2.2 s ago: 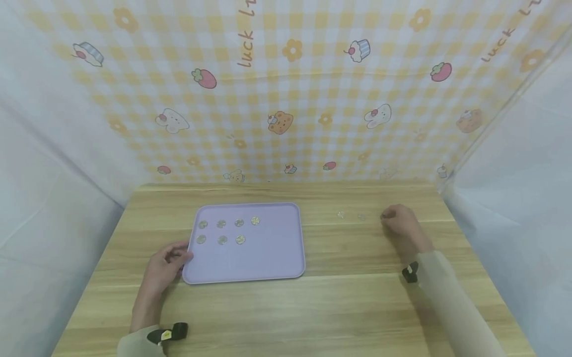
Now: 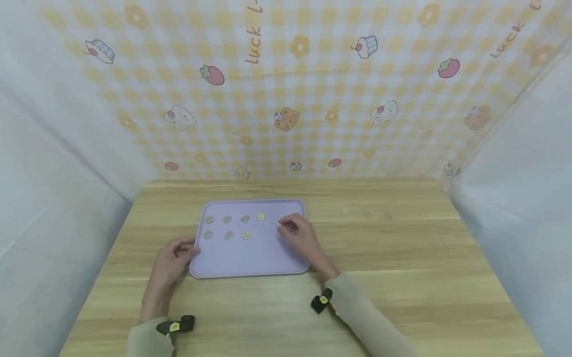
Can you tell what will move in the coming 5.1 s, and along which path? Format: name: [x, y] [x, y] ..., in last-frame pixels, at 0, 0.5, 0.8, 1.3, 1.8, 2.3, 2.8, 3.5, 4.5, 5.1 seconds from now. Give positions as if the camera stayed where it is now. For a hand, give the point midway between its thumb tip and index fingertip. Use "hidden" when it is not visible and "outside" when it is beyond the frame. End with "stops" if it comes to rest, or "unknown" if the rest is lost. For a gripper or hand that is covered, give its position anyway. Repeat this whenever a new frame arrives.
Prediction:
small gold coin: [261, 216] [261, 216] [261, 216] [261, 216] [260, 215] [260, 215] [262, 216] [265, 220] [292, 216] [312, 214]
right hand: [276, 227] [261, 217] [257, 218] [257, 219] [255, 218] [254, 217] [260, 219] [264, 227] [286, 218] [309, 217]

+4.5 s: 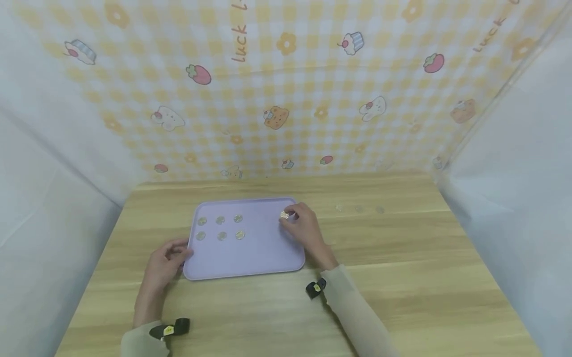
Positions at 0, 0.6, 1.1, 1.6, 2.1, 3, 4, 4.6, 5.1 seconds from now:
small gold coin: [284, 214] [304, 212] [323, 208] stops
right hand: [279, 217] [301, 214] [319, 210] [320, 208] [319, 208] [318, 208] [287, 224] [264, 241] [241, 241]

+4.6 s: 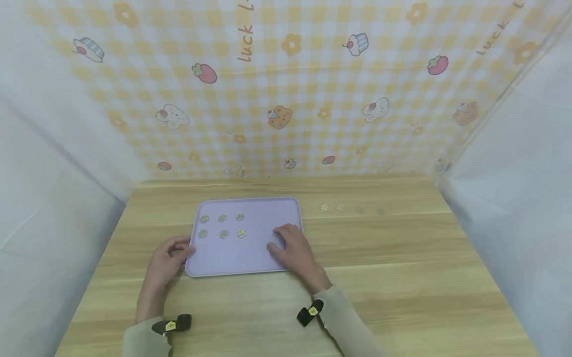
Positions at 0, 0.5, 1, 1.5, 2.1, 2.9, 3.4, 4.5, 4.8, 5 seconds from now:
right hand: [266, 240] [243, 240] [239, 235] [239, 235] [238, 230] [236, 237] [235, 238] [244, 244] [244, 245] [247, 240]

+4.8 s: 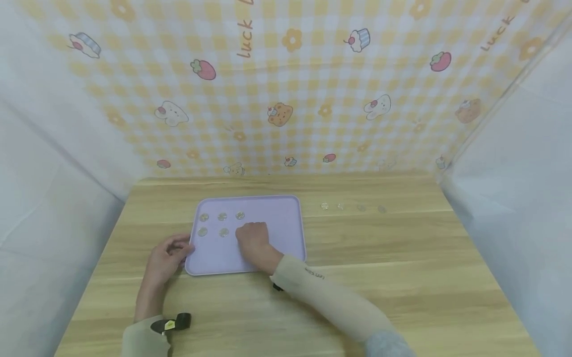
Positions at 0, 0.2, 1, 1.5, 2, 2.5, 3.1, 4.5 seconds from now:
small gold coin: hidden hidden [251, 231] [265, 227] [295, 221] [338, 223] [386, 217] [398, 211]
right hand: [244, 244] [247, 239] [246, 233] [261, 229] [291, 223] [335, 224] [385, 219] [398, 209]

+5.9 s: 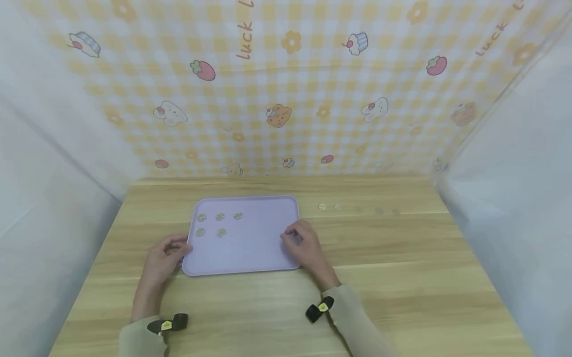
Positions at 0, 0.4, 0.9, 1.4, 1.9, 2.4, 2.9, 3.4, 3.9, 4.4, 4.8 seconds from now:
right hand: [280, 238] [256, 231] [238, 218] [234, 220] [234, 221] [232, 222] [234, 221] [235, 222] [232, 220] [236, 226] [236, 227]

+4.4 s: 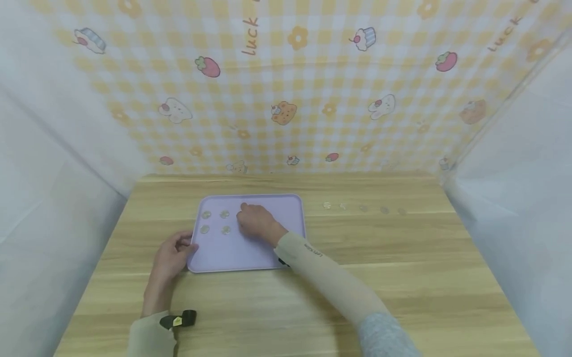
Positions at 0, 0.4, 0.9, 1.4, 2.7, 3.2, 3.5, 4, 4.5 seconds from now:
small gold coin: hidden hidden [242, 216] [251, 213] [326, 219] stops
right hand: [240, 224] [240, 225] [243, 223] [247, 217] [323, 221] [325, 221] [324, 221] [325, 218] [273, 236]

